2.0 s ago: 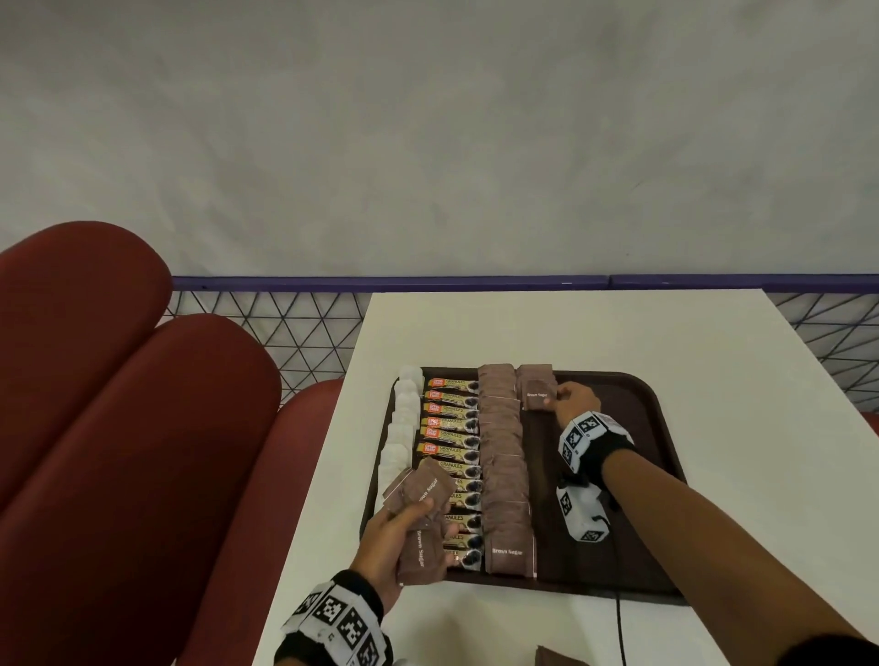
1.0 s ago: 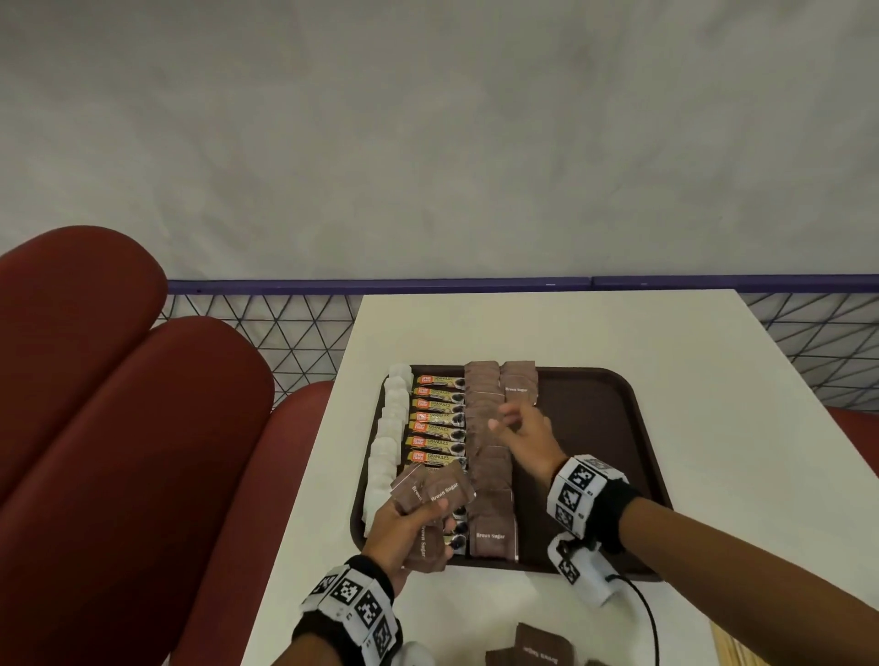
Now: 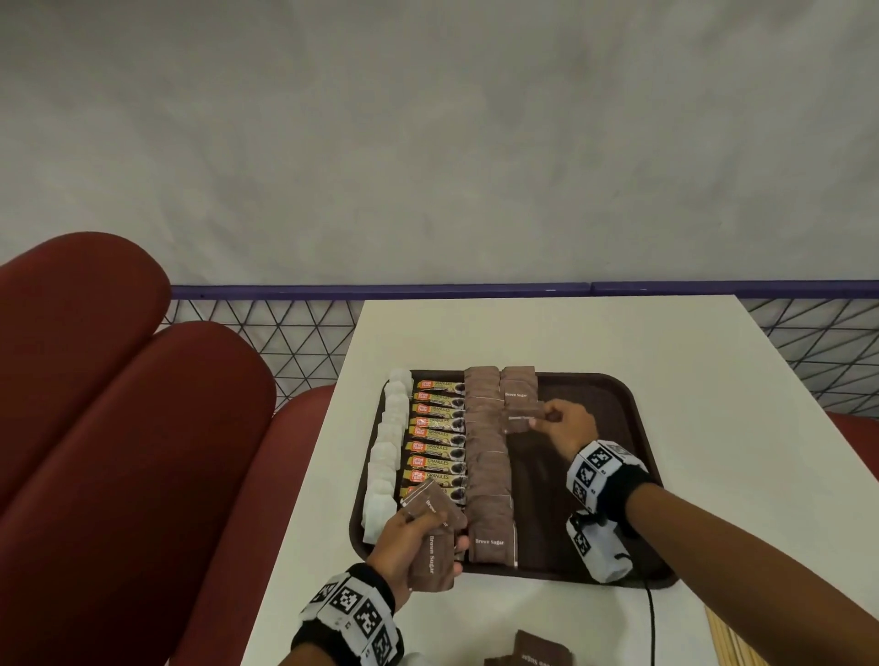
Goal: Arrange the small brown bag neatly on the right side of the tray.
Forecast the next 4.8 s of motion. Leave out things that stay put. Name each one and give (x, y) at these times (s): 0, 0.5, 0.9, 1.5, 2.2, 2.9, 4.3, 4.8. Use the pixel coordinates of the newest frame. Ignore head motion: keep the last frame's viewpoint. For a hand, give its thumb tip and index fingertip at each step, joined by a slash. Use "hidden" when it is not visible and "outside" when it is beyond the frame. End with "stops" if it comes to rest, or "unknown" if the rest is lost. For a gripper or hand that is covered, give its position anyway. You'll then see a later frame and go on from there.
handful of brown sugar packets: (433, 536) (415, 524) (413, 520) (437, 523) (440, 523) (422, 517) (445, 530) (431, 521)
brown sugar packet: (523, 416) (520, 399) (519, 398) (521, 402) (521, 402) hidden hidden hidden
brown sugar packet: hidden hidden hidden hidden (478, 455) (521, 406) (522, 412) hidden
brown sugar packet: hidden hidden hidden hidden hidden (429, 485) (455, 474) (526, 424)
left hand: (453, 516)/(460, 515) (425, 503)/(443, 505) (423, 496)/(439, 500) (449, 500)/(460, 496) (452, 497)/(456, 488) (436, 495)/(440, 489) (461, 494)/(461, 491) (429, 526)/(434, 495)
right hand: (531, 422)/(537, 420) (534, 404)/(533, 406) (535, 398)/(549, 391) (469, 472)/(470, 475) (484, 467)/(488, 459) (528, 408)/(533, 397) (461, 489)/(481, 493) (538, 426)/(539, 421)

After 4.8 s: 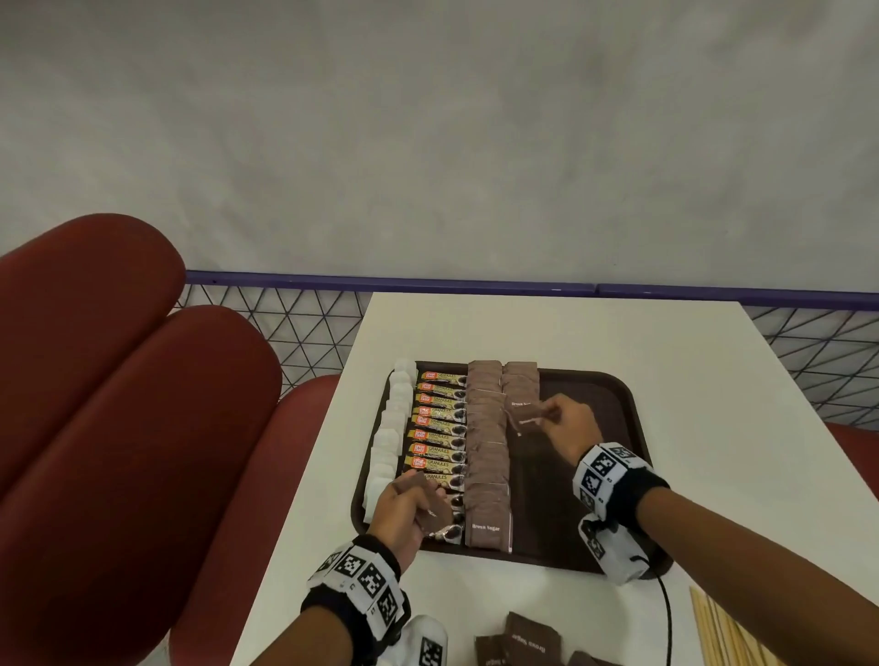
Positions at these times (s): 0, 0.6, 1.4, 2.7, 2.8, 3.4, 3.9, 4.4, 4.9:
handful of brown sugar packets: (430, 504) (421, 489) (431, 476) (421, 481) (422, 483) hidden hidden hidden hidden
brown sugar packet: hidden hidden (435, 459) (528, 408) (526, 410) stops
brown sugar packet: hidden hidden hidden hidden hidden (416, 480) (431, 477) (447, 485) (486, 448)
left hand: (428, 509)/(434, 480) (423, 471)/(428, 465) (437, 475)/(437, 468) (423, 473)/(429, 463) (420, 471)/(427, 460) (413, 479)/(413, 470) (427, 474)/(421, 470) (443, 480)/(441, 472) (444, 488)/(441, 473)
right hand: (538, 420)/(539, 415) (534, 414)/(535, 409) (524, 405)/(534, 394) (541, 408)/(538, 405) (538, 411)/(534, 403) (526, 410)/(535, 388) (512, 424)/(508, 410) (454, 486)/(451, 472) (490, 453)/(489, 445)

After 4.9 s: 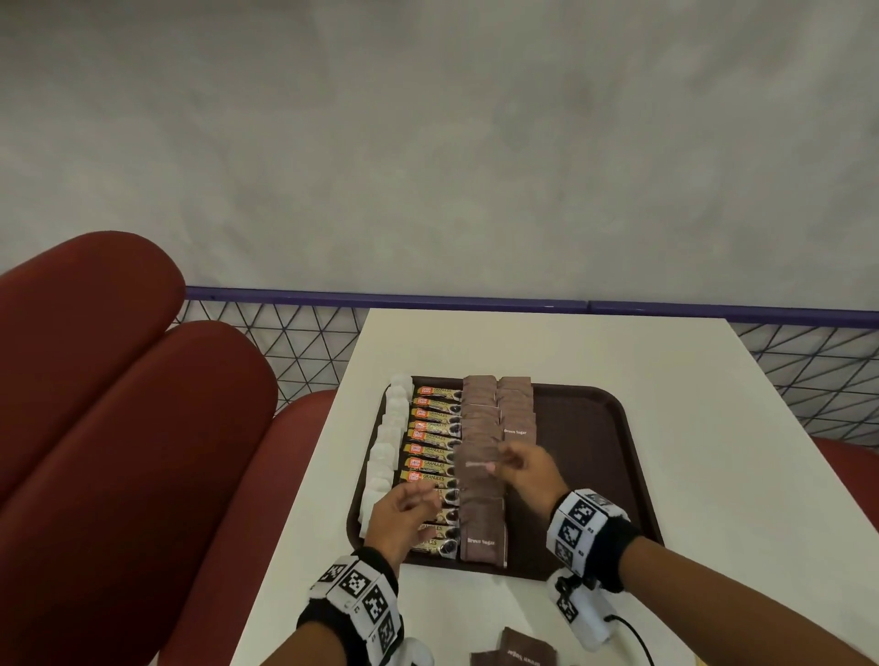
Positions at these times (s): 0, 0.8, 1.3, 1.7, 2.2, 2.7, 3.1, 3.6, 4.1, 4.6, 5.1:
bunch of brown sugar packets: (521, 651) (521, 651) (521, 651) (521, 651) outside outside outside outside outside outside outside
brown sugar packet: (481, 461) (516, 431) stops
left hand: (439, 501)/(437, 486) (422, 526)/(424, 512) (452, 587)/(460, 568) outside/(488, 595) outside/(504, 615) outside/(497, 616) outside/(500, 625) outside/(473, 625) outside/(475, 612) outside/(488, 615) outside/(489, 627)
right hand: (485, 467)/(484, 458) (534, 431)/(538, 429) (549, 456)/(553, 438) (553, 615)/(556, 572) outside/(563, 636) outside/(548, 618) outside/(550, 636) (565, 660)/(553, 613) (524, 652)/(508, 626) outside/(536, 618) outside/(518, 658)

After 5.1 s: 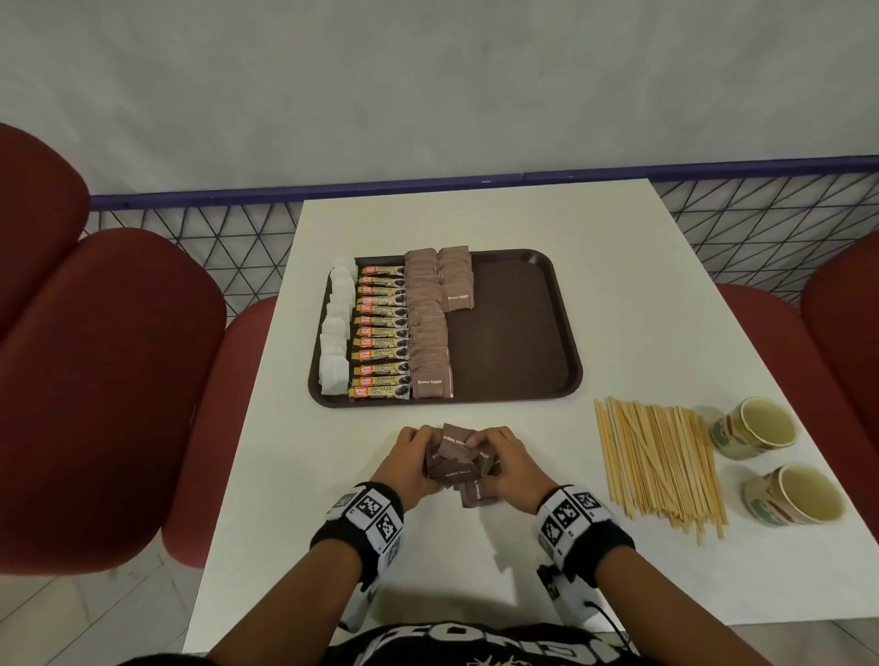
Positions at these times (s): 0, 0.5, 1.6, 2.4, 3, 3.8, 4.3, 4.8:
bunch of brown sugar packets: (460, 460) (450, 450) (444, 434) (413, 432) (404, 437) (395, 427) (375, 436) (369, 435)
brown sugar packet: hidden hidden (477, 526) (478, 527) (487, 462) (460, 431) (478, 289) (457, 303)
brown sugar packet: hidden hidden (466, 520) (464, 520) (471, 440) (415, 407) (388, 408) (381, 401)
left hand: (447, 483)/(441, 440) (451, 476)/(439, 440) (424, 384)/(429, 395) (431, 417)/(426, 417) (415, 428)/(414, 411) (407, 414)/(400, 397) (380, 416)/(370, 401) (370, 413)/(363, 396)
right hand: (470, 485)/(463, 451) (448, 466)/(460, 443) (447, 440)/(461, 421) (477, 520)/(487, 478) (481, 452)/(481, 437) (457, 424)/(447, 412) (490, 303)/(495, 298) (470, 309)/(472, 308)

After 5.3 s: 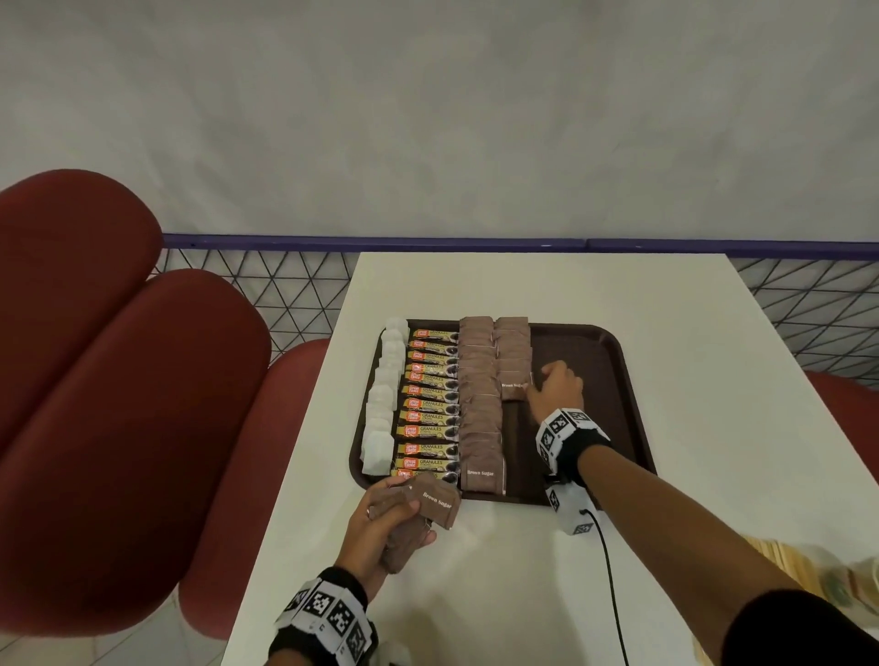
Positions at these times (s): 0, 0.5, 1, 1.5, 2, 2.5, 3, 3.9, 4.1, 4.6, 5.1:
bunch of brown sugar packets: (409, 515) (426, 508) (425, 508) (417, 505) (401, 500) (399, 500) (423, 501) (417, 517) (411, 516) (412, 508) (415, 507)
brown sugar packet: (435, 499) (450, 491) (456, 484) (508, 431) (517, 392) (517, 393) (519, 396) hidden hidden hidden hidden
left hand: (418, 505)/(412, 480) (433, 493)/(427, 472) (438, 491)/(427, 470) (430, 489)/(431, 465) (407, 490)/(404, 462) (411, 491)/(404, 461) (434, 495)/(428, 462) (433, 497)/(425, 492) (424, 495)/(422, 493) (418, 493)/(414, 466) (432, 492)/(418, 464)
right hand: (528, 383)/(544, 373) (463, 462)/(471, 450) (451, 489)/(461, 483) (507, 443)/(511, 434) (532, 396)/(532, 386) (532, 387)/(538, 378) (474, 428)/(476, 419) (537, 411)/(539, 406) (539, 410)/(541, 405) (530, 410)/(543, 403) (512, 415)/(521, 385)

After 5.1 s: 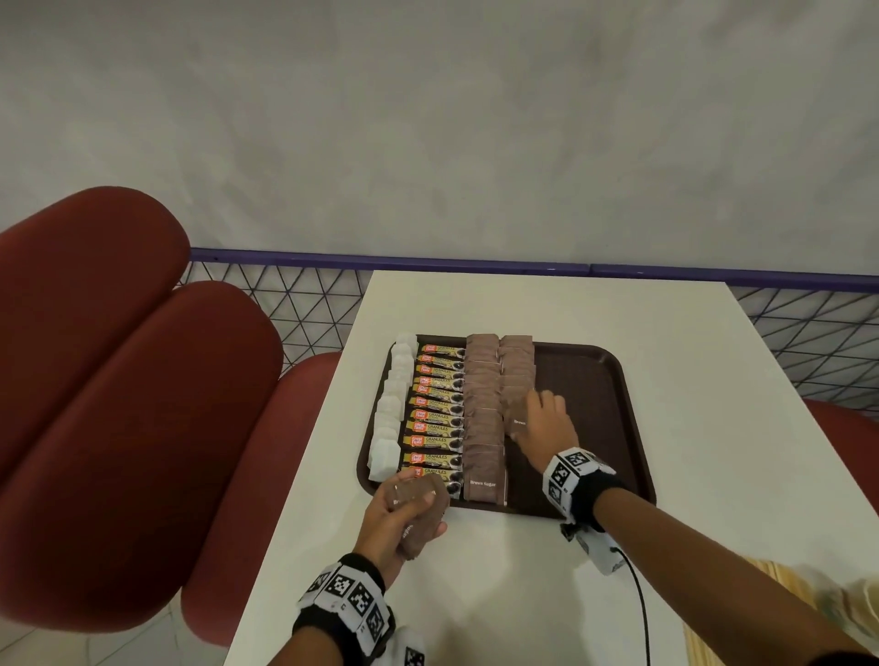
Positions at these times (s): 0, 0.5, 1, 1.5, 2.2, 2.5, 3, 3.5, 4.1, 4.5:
brown sugar packet: hidden (440, 491) (476, 461) (524, 422) (517, 425) (516, 429) (524, 437) (524, 437) hidden hidden
brown sugar packet: hidden hidden hidden hidden hidden hidden (441, 510) (449, 484) (527, 434) (522, 442)
left hand: (436, 498)/(423, 471) (455, 505)/(443, 478) (449, 505)/(438, 476) (440, 506)/(432, 475) (429, 509)/(424, 476) (435, 504)/(425, 473) (443, 502)/(428, 474) (444, 499)/(437, 480) (429, 503)/(423, 480) (426, 507)/(421, 475)
right hand: (515, 428)/(524, 400) (452, 491)/(465, 489) (473, 470)/(478, 459) (547, 420)/(540, 420) (524, 425)/(522, 404) (522, 425)/(519, 392) (445, 489)/(448, 470) (452, 485)/(453, 470) (540, 434)/(538, 428) (534, 436)/(533, 430)

